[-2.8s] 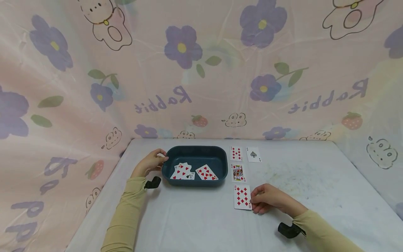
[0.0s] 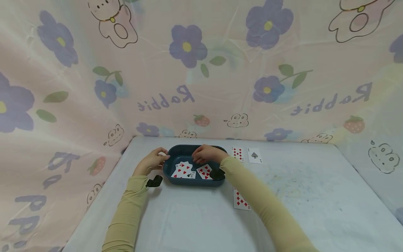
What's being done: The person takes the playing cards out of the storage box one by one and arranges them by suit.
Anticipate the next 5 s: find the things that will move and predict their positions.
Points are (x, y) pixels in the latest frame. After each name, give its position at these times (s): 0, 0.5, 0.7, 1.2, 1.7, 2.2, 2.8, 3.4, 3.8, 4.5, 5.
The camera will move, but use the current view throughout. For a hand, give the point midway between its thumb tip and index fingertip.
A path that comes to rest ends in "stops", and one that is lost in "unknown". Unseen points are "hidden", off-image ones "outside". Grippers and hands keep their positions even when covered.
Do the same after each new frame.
six of hearts playing card: (181, 170) (181, 170) (181, 170) (182, 170) (183, 168) (193, 159) (210, 152) (224, 147) (244, 143) (271, 150) (275, 155)
right hand: (195, 158) (192, 160) (191, 162) (190, 164) (191, 164) (203, 156) (218, 147) (235, 149) (254, 149) (280, 157) (284, 161)

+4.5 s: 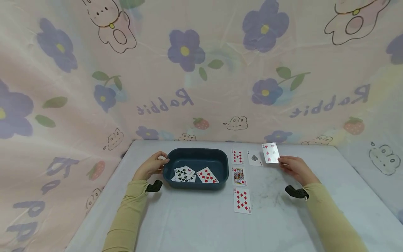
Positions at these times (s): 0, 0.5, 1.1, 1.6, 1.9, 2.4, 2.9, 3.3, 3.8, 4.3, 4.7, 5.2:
right hand: (280, 159) (284, 163) (285, 164) (283, 165) (283, 165) (284, 166) (272, 149) (246, 139) (213, 148) (197, 161) (189, 166) (188, 167)

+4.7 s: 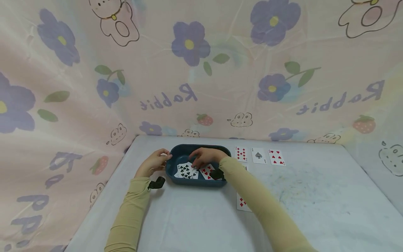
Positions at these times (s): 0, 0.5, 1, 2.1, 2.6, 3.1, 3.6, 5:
nine of clubs playing card: (186, 171) (187, 171) (186, 172) (192, 149) (216, 135) (255, 140) (280, 145) (298, 159)
right hand: (193, 163) (191, 164) (191, 168) (203, 151) (223, 140) (265, 143) (290, 151) (307, 166)

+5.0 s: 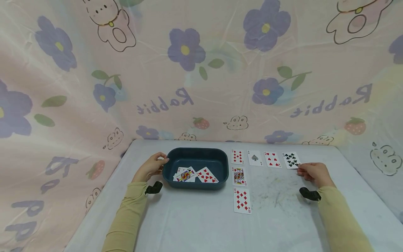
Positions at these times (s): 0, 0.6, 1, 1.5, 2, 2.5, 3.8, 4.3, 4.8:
right hand: (302, 168) (302, 168) (302, 169) (302, 170) (288, 151) (232, 142) (191, 170) (190, 171) (194, 170)

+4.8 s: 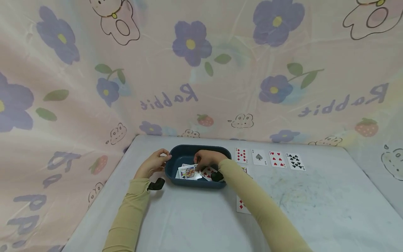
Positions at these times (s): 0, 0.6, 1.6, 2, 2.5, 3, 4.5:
black-suit jack playing card: (191, 171) (200, 150) (262, 163) (269, 174) (264, 178) stops
right hand: (197, 168) (208, 152) (270, 170) (277, 181) (273, 184) (273, 184) (239, 152)

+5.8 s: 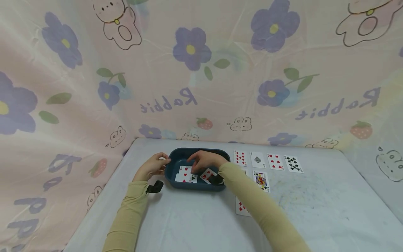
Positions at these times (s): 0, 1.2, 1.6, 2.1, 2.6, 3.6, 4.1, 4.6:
two of hearts playing card: (185, 174) (185, 174) (185, 175) (184, 173) (193, 158) (245, 157) (278, 170) (285, 180)
right hand: (191, 169) (189, 171) (191, 173) (192, 170) (201, 154) (254, 161) (287, 175) (297, 187)

